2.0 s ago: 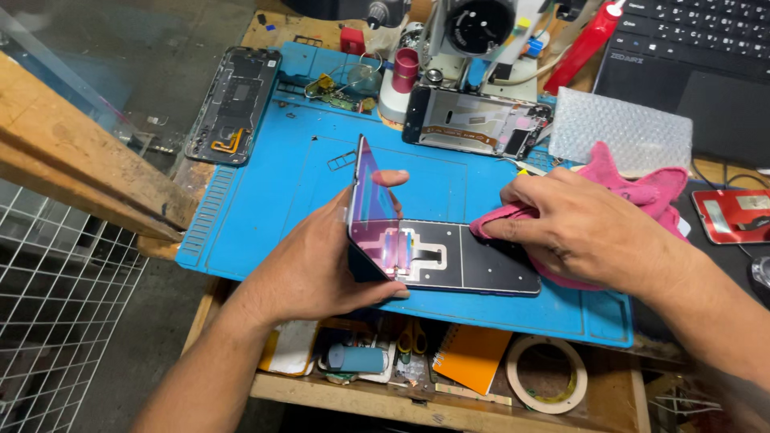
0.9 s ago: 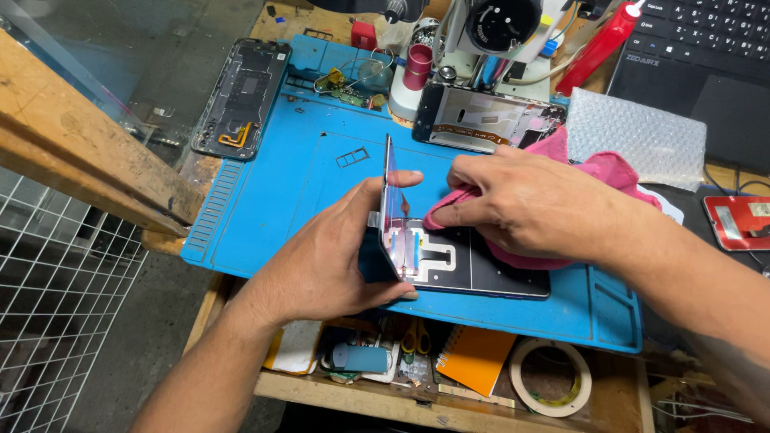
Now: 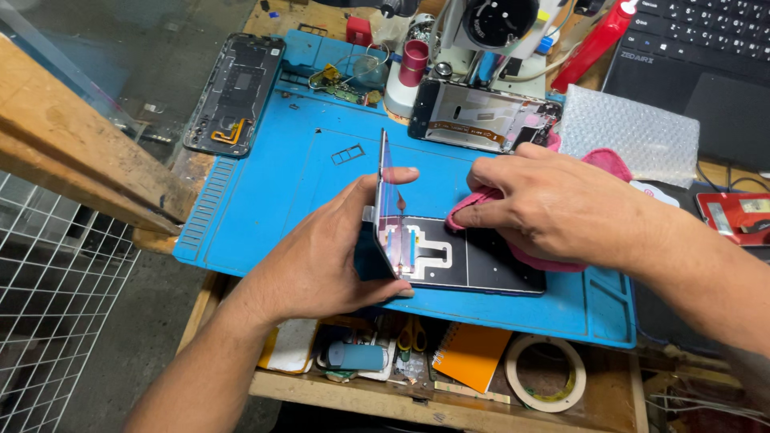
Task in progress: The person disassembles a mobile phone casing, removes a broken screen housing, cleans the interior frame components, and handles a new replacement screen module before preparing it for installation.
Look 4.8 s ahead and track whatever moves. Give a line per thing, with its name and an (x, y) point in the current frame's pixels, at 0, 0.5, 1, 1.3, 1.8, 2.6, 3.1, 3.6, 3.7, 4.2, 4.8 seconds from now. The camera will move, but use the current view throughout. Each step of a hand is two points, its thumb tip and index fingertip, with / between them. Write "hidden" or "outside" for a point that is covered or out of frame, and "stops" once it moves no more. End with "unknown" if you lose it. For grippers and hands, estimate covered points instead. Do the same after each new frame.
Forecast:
pink cloth: (565, 198) (592, 207) (612, 213) outside outside outside stops
replacement screen with pink backing film: (387, 207) (388, 206) (386, 207) (367, 214) (373, 215) (362, 224) (376, 224) stops
slim metal hand tool: hidden (551, 132) (551, 132) (551, 132) (551, 132) (551, 132) (574, 150) (566, 107) (564, 109) (562, 110) (551, 104)
left hand: (409, 291)/(405, 173) (411, 292)/(411, 174) (411, 293)/(412, 182) (410, 288)/(410, 203) (414, 291)/(416, 212) (416, 291)/(413, 194) (410, 296)/(407, 239) stops
right hand: (502, 230)/(448, 217) (571, 242)/(509, 222) (598, 248)/(544, 226) outside outside (713, 149)/(707, 121) (598, 149)/(587, 130) (597, 144)/(588, 116) (594, 134)/(585, 107) (581, 120)/(573, 99) (564, 116)/(564, 96)

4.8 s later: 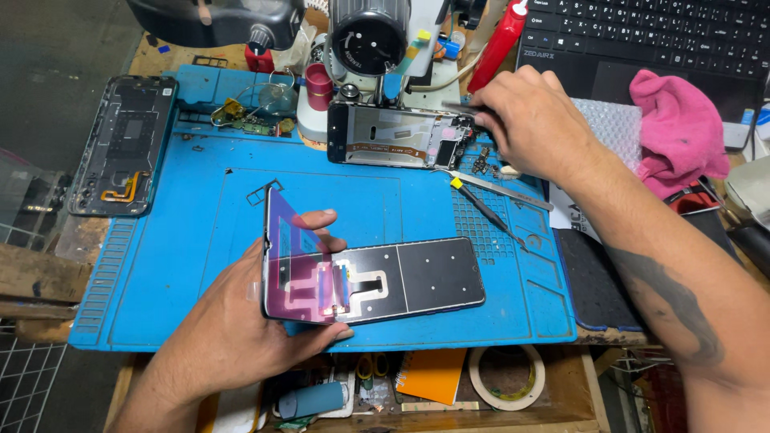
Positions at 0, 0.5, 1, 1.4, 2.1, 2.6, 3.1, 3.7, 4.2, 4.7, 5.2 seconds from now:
phone body with black inner frame: (402, 279) (402, 279) (396, 280) (396, 277) (385, 285) (381, 286) (393, 276) (384, 269) (386, 266) (422, 247) (422, 220)
replacement screen with pink backing film: (296, 263) (299, 261) (299, 263) (295, 261) (297, 259) (306, 259) (307, 270) (302, 336) (309, 332) (376, 276) (395, 268)
slim metal hand tool: (467, 109) (641, 23) (683, 127) (571, 208) hidden hidden hidden (551, 204) (532, 216) (554, 266) (482, 251)
left hand: (348, 336)/(335, 280) (346, 339)/(331, 283) (342, 338)/(329, 280) (343, 337)/(331, 281) (334, 336)/(316, 219) (334, 337)/(312, 226) (345, 339)/(310, 236) (362, 350)/(291, 273) (365, 349)/(299, 275) (366, 351)/(322, 236) (386, 358)/(337, 243)
right hand: (478, 122)/(474, 104) (553, 47)/(557, 38) (663, 173)/(642, 164) (579, 233)/(573, 194) (409, 252)/(376, 229) (395, 248)/(376, 222) (465, 299)/(461, 224) (548, 191)/(545, 145) (540, 194)/(521, 161) (519, 308)/(511, 236) (452, 298)/(440, 225)

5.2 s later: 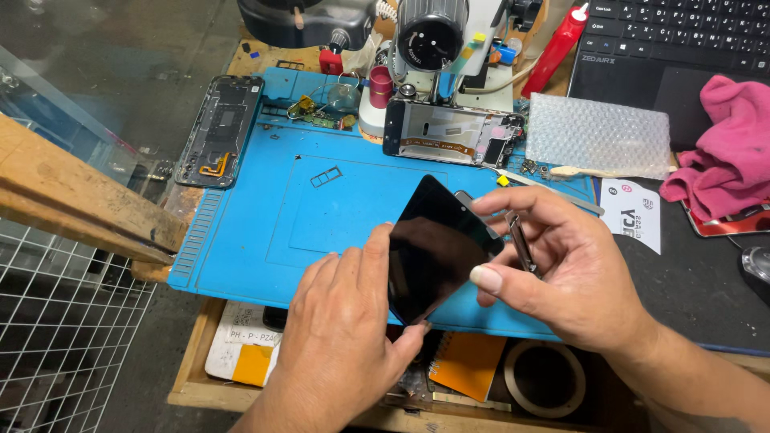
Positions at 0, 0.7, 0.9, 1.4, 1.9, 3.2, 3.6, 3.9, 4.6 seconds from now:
phone body with black inner frame: (463, 204) (428, 246) (428, 246) (430, 251) (431, 246) (423, 260) (416, 252) (359, 243) (384, 248)
replacement screen with pink backing film: (436, 247) (479, 243) (480, 242) (487, 235) (494, 230) (515, 225) (546, 232) (570, 233) (580, 267)
slim metal hand tool: (521, 243) (552, 225) (551, 222) (555, 217) (560, 207) (547, 148) (583, 149) (627, 143) (749, 171)
left hand: (421, 330)/(385, 219) (475, 352)/(381, 222) (370, 243)/(389, 173) (401, 272)/(481, 214) (403, 286)/(456, 199) (459, 308)/(462, 201) (507, 315)/(528, 217) (515, 304)/(536, 210) (512, 298)/(524, 240)
right hand: (487, 277)/(480, 210) (525, 208)/(521, 205) (529, 205)/(518, 197) (534, 196)/(520, 190) (541, 183)/(529, 180) (550, 179)/(532, 177) (579, 183)/(566, 183) (626, 187)/(587, 154) (759, 152)/(713, 138)

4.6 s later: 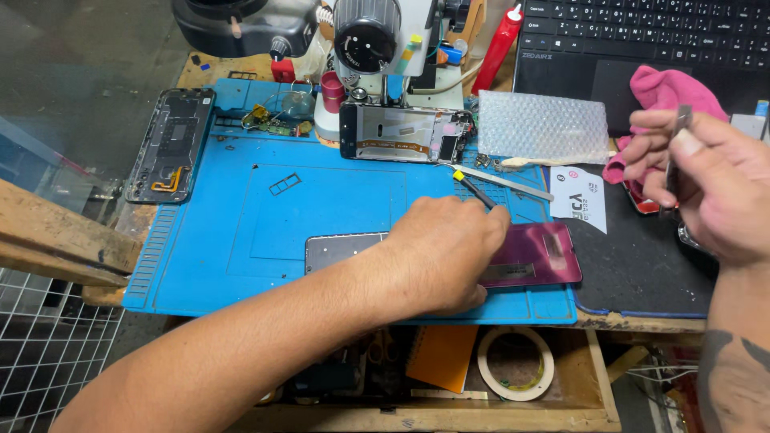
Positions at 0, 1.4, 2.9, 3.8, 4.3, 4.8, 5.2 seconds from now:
phone body with black inner frame: (349, 253) (348, 252) (437, 255) (437, 255) (437, 255) (429, 251) (432, 251)
replacement screen with pink backing film: (529, 255) (519, 254) (539, 253) (504, 250) stops
slim metal hand tool: (676, 154) hidden hidden (417, 268) (426, 266) stops
left hand: (472, 290)/(480, 233) (481, 294)/(478, 229) (391, 273)/(370, 179) (338, 300)/(326, 234) (342, 303)/(327, 235) (340, 301)/(329, 237) (342, 302)/(328, 247)
right hand: (682, 136)/(643, 126) (521, 254)/(521, 209) (564, 236)/(555, 196) (430, 285)/(401, 251) (386, 274)/(377, 255) (371, 273)/(374, 259) (371, 279)/(372, 265)

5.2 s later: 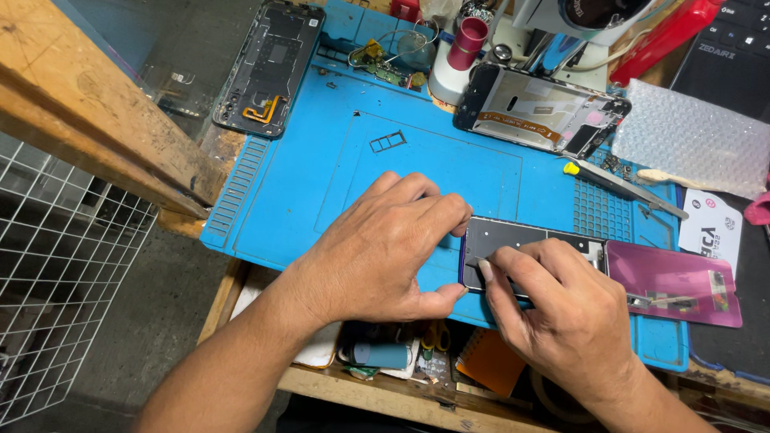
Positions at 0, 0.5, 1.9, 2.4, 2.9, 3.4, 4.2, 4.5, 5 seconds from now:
slim metal hand tool: (565, 283) (563, 285) (622, 294) (628, 293) (629, 284) (629, 290) (511, 263) (511, 270) (630, 299)
left hand: (457, 292)/(459, 228) (457, 294)/(458, 232) (458, 295)/(454, 231) (458, 295)/(454, 230) (458, 294)/(457, 227) (460, 292)/(457, 227) (475, 307)/(473, 228) (485, 273)/(471, 267) (451, 288)/(456, 215)
right hand: (487, 272)/(498, 259) (486, 274)/(495, 259) (486, 278)/(485, 254) (486, 278)/(486, 255) (487, 290)/(486, 266) (487, 280)/(487, 257) (516, 279)/(514, 258) (529, 270)/(537, 260) (487, 276)/(488, 255)

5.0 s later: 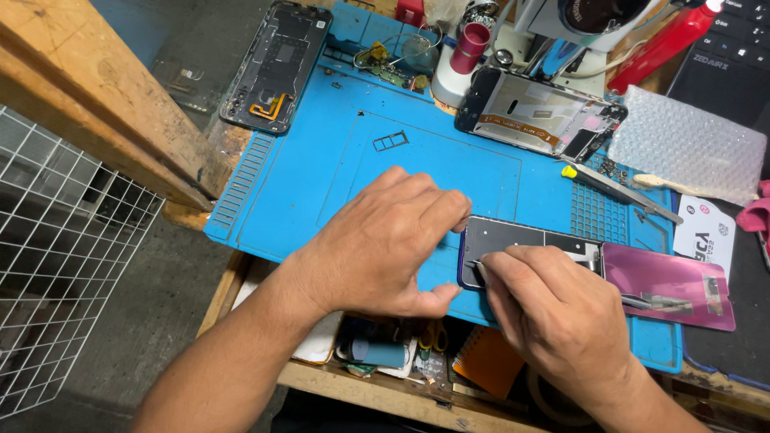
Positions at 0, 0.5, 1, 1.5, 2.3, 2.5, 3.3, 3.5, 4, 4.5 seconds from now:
phone body with black inner frame: (517, 242) (512, 241) (511, 243) (512, 240) (511, 242) (503, 242) (510, 239) (510, 239) (510, 239) (509, 255)
slim metal hand tool: (628, 300) (624, 296) (625, 285) (624, 288) (621, 269) (622, 240) (640, 295) (627, 295) (622, 286) (679, 248)
left hand: (452, 288)/(459, 216) (451, 287)/(454, 222) (451, 288)/(454, 222) (453, 289)/(456, 222) (452, 290)/(456, 221) (454, 289)/(456, 222) (445, 264)/(433, 211) (454, 287)/(453, 217) (450, 289)/(452, 218) (468, 295)/(458, 210)
right hand: (488, 277)/(489, 256) (486, 278)/(485, 255) (492, 289)/(484, 268) (488, 277)/(486, 255) (507, 301)/(482, 268) (525, 297)/(487, 267) (497, 272)/(502, 255) (483, 273)/(487, 255) (485, 278)/(481, 254) (547, 262)/(534, 243)

